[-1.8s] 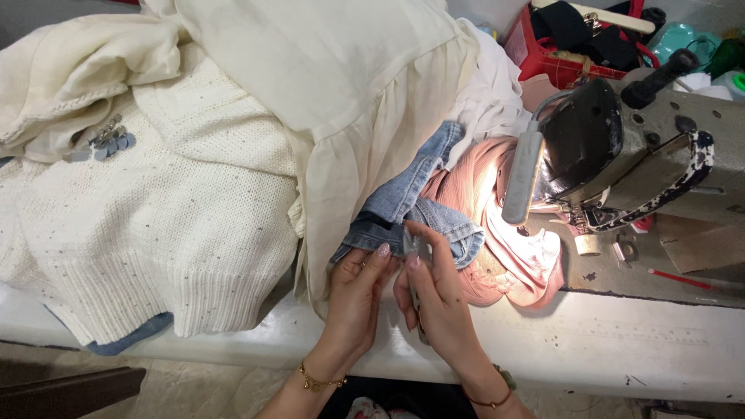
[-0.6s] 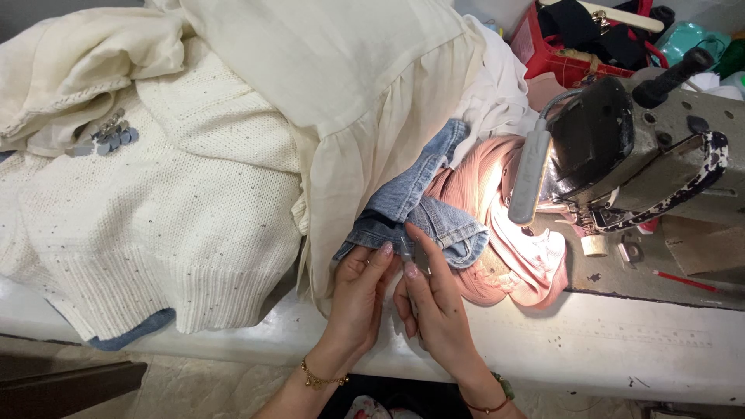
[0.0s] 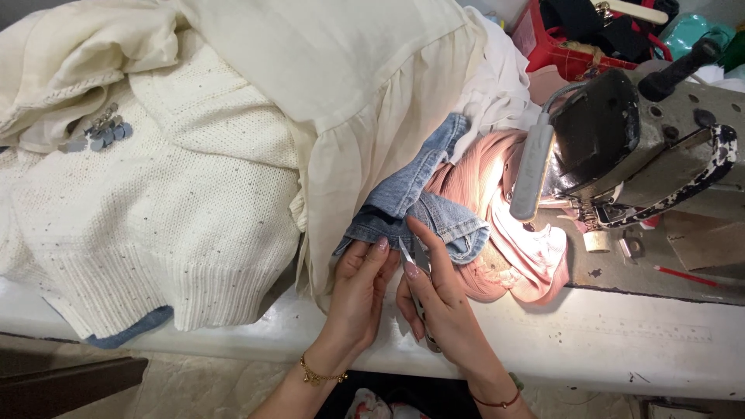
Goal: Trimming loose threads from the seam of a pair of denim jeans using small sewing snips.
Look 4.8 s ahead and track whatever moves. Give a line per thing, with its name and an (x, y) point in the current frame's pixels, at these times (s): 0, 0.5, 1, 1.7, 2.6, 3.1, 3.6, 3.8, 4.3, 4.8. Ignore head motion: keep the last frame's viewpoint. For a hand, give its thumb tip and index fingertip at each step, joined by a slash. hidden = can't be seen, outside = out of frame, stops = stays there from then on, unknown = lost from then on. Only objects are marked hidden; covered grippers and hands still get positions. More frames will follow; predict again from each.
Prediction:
small metal sewing snips: (418, 283) (418, 284) (419, 280) (440, 247) (434, 265) (430, 275) stops
left hand: (381, 243)/(389, 236) (382, 244)/(392, 234) (384, 245)/(394, 234) (383, 245)/(394, 231) (385, 249)/(394, 236) (392, 247)/(403, 248) (390, 245)/(401, 245) (389, 247)/(399, 250) (390, 245)/(401, 244) (393, 242)/(404, 239)
right hand: (412, 265)/(409, 224) (413, 263)/(409, 224) (416, 262)/(411, 223) (412, 248)/(419, 226) (444, 220)/(445, 212) (424, 266)/(411, 226) stops

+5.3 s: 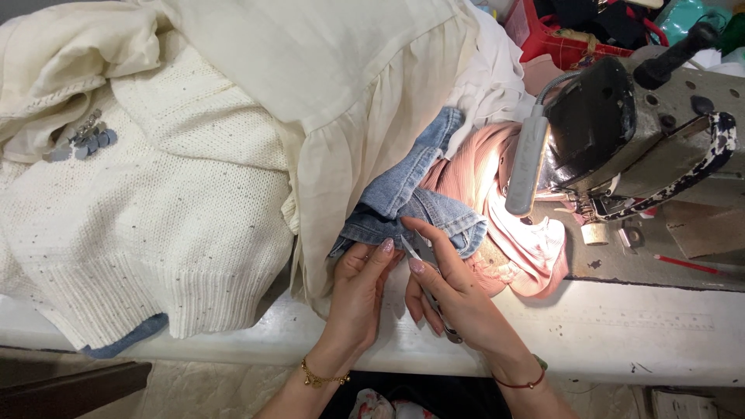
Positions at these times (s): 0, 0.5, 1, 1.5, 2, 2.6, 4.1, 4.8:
small metal sewing snips: (426, 277) (443, 253) (447, 239) (426, 246) (453, 247) (412, 265) (409, 256) (416, 271)
left hand: (386, 244)/(395, 246) (384, 247)/(394, 243) (384, 249)/(394, 238) (358, 231)/(381, 224) (380, 254)/(393, 262) (377, 254)/(384, 263) (381, 257)/(393, 258) (377, 254)/(386, 255)
right hand: (417, 259)/(403, 225) (420, 254)/(414, 231) (426, 226)/(432, 229) (418, 259)/(427, 243) (442, 255)/(450, 235) (407, 274)/(394, 242) (409, 256)/(399, 240) (410, 271)/(399, 239)

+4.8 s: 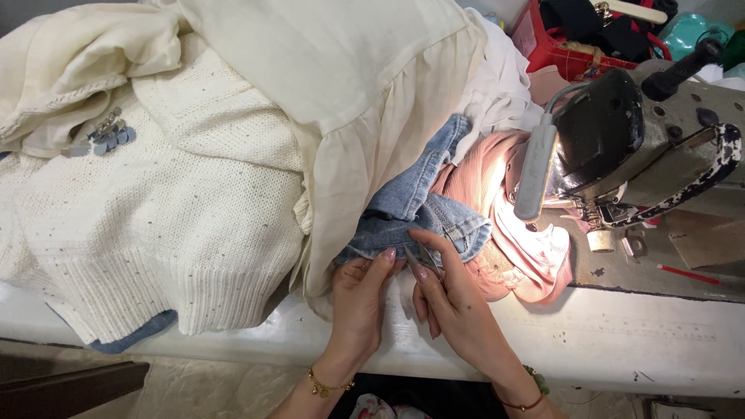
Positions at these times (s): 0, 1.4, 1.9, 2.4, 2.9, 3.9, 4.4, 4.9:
small metal sewing snips: (426, 270) (427, 266) (437, 255) (428, 263) (428, 265) (438, 241) (424, 253) (411, 266)
left hand: (387, 253)/(396, 254) (384, 253)/(394, 253) (385, 253)/(396, 251) (382, 252)/(389, 256) (383, 251)/(392, 251) (385, 252)/(398, 251) (384, 297)/(383, 278) (351, 263)/(346, 264)
right hand: (421, 270)/(410, 238) (423, 269)/(412, 238) (438, 256)/(418, 234) (424, 269)/(411, 235) (425, 270)/(412, 236) (417, 247)/(421, 245) (407, 271)/(417, 230) (410, 275)/(413, 257)

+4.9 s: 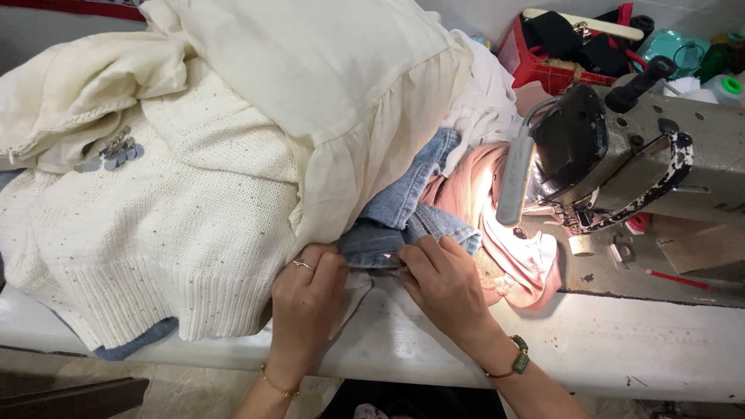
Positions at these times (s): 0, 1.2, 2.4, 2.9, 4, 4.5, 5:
small metal sewing snips: (399, 267) (434, 268) (397, 288) (399, 287) (400, 300) (402, 301) (408, 302)
left hand: (342, 265)/(338, 265) (396, 323)/(365, 330) (367, 271)/(377, 263) (368, 271)/(381, 265) (369, 269)/(384, 270) stops
right hand: (400, 276)/(401, 257) (426, 270)/(434, 261) (394, 288)/(386, 261) (396, 287)/(387, 261) (397, 283)/(386, 253) (401, 277)/(386, 251) (404, 279)/(393, 246)

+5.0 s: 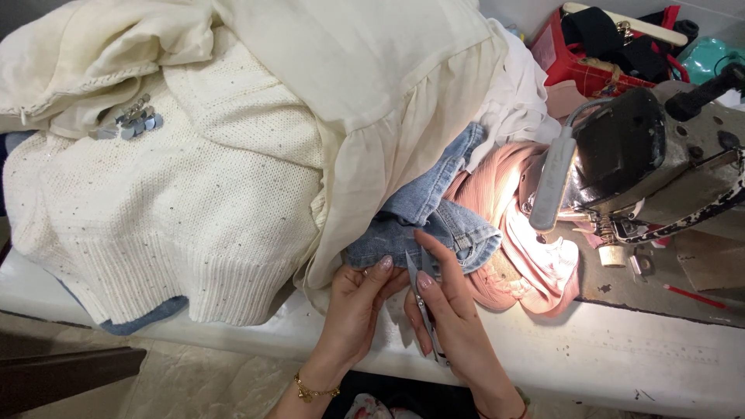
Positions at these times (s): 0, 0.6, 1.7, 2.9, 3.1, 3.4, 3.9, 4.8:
small metal sewing snips: (425, 298) (424, 298) (421, 295) (455, 248) (456, 250) (452, 274) (445, 258) (420, 275)
left hand: (386, 261)/(403, 264) (380, 260)/(395, 253) (388, 262)/(401, 256) (384, 265)/(397, 257) (384, 264)/(395, 255) (405, 313)/(407, 299) (392, 267)/(393, 255) (384, 244)/(386, 246)
right hand: (423, 275)/(413, 239) (423, 276)/(414, 240) (422, 278)/(413, 243) (438, 239)/(446, 241) (442, 252)/(443, 249) (424, 280)/(434, 246) (434, 264)/(437, 250) (415, 284)/(406, 242)

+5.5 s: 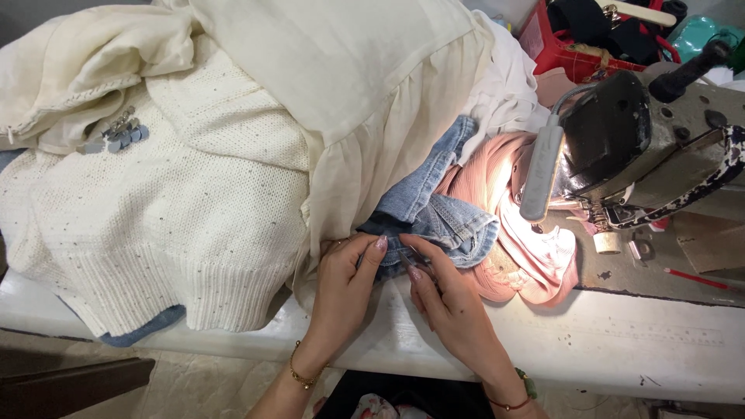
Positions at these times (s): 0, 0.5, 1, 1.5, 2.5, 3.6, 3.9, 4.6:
small metal sewing snips: (418, 267) (434, 267) (439, 232) (442, 226) (436, 272) (446, 237) (454, 235) (457, 282)
left hand: (382, 241)/(384, 248) (380, 238)/(382, 245) (387, 243)/(384, 248) (403, 265)/(395, 258) (395, 255)/(391, 257) (406, 271)/(399, 257) (404, 260)/(400, 256) (407, 269)/(405, 255)
right hand: (414, 274)/(405, 240) (432, 276)/(423, 238) (427, 242)/(444, 248) (429, 237)/(441, 246) (421, 283)/(425, 246) (432, 248)/(433, 258) (452, 244)/(438, 228) (449, 288)/(456, 272)

